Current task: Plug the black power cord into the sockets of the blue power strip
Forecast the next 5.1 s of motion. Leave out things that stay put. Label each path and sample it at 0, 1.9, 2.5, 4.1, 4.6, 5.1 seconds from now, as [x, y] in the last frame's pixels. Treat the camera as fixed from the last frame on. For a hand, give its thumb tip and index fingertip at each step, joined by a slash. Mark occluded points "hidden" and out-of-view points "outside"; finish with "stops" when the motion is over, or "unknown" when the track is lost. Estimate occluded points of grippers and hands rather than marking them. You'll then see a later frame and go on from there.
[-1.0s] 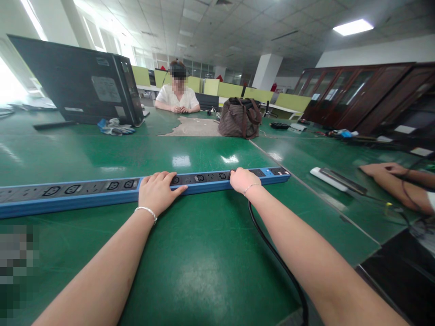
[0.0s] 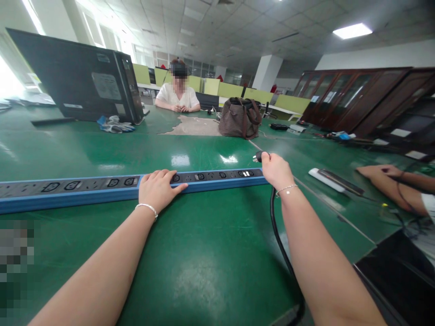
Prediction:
black power cord: [278, 238] hidden [303, 239] hidden [315, 236] [315, 241]

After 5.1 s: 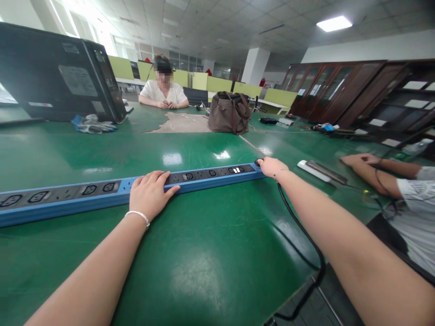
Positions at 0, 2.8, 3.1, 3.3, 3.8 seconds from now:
black power cord: [304, 232] [296, 218] [291, 216] stops

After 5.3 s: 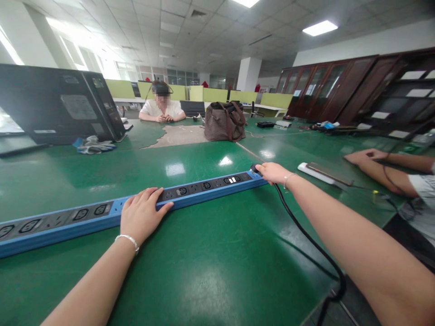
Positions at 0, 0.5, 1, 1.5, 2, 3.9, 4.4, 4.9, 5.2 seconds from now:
black power cord: [304, 233] [298, 228] [291, 226] [295, 227] [289, 228] [263, 229] [262, 234] [255, 237] [251, 239]
right hand: [256, 166]/[258, 176] [246, 170]/[252, 175] [245, 172]/[250, 178] [244, 174]/[249, 179] [246, 172]/[252, 178] [220, 186]/[220, 186] [219, 186]/[219, 187] unknown

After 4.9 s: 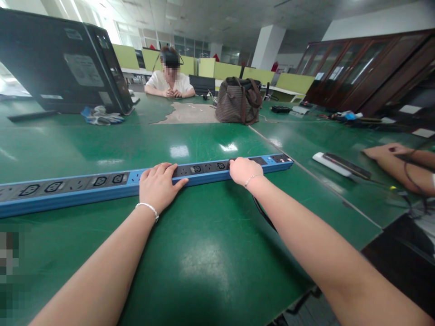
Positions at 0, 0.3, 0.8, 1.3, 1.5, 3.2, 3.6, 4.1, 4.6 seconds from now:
black power cord: [265, 218] [262, 219] [261, 216] [259, 236] [240, 241] [220, 249] [214, 245] [208, 241] [208, 240]

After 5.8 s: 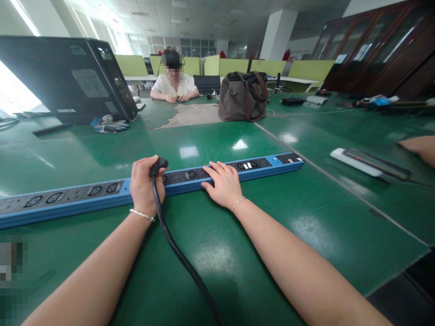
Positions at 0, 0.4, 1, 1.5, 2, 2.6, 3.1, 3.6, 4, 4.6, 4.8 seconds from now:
black power cord: [176, 250] [91, 268] [108, 270] [117, 273] [127, 282] [148, 294] [149, 292] [145, 292] [141, 292] outside outside
left hand: [163, 168]/[159, 159] [113, 175]/[109, 165] [123, 183]/[120, 172] [129, 186]/[126, 177] [131, 185]/[129, 179] [130, 183]/[130, 179] [131, 183]/[130, 179] [129, 181]/[128, 177] [123, 179]/[123, 175] [36, 155]/[32, 147] [55, 172]/[49, 165]

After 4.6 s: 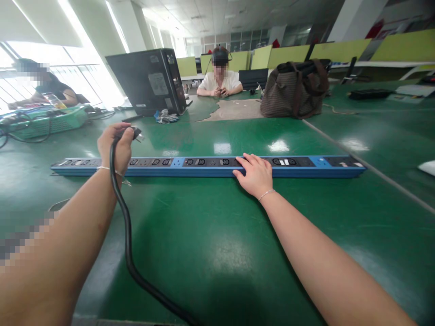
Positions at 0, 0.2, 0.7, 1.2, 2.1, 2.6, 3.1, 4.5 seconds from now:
black power cord: [128, 240] [125, 241] [133, 246] [130, 247] [136, 254] [136, 253] [135, 255] [129, 244]
left hand: [132, 131]/[129, 127] [138, 144]/[134, 140] [143, 155]/[140, 151] [143, 162]/[140, 154] [140, 166]/[141, 159] [143, 160]/[141, 164] [143, 155]/[140, 166] [123, 142]/[121, 152]

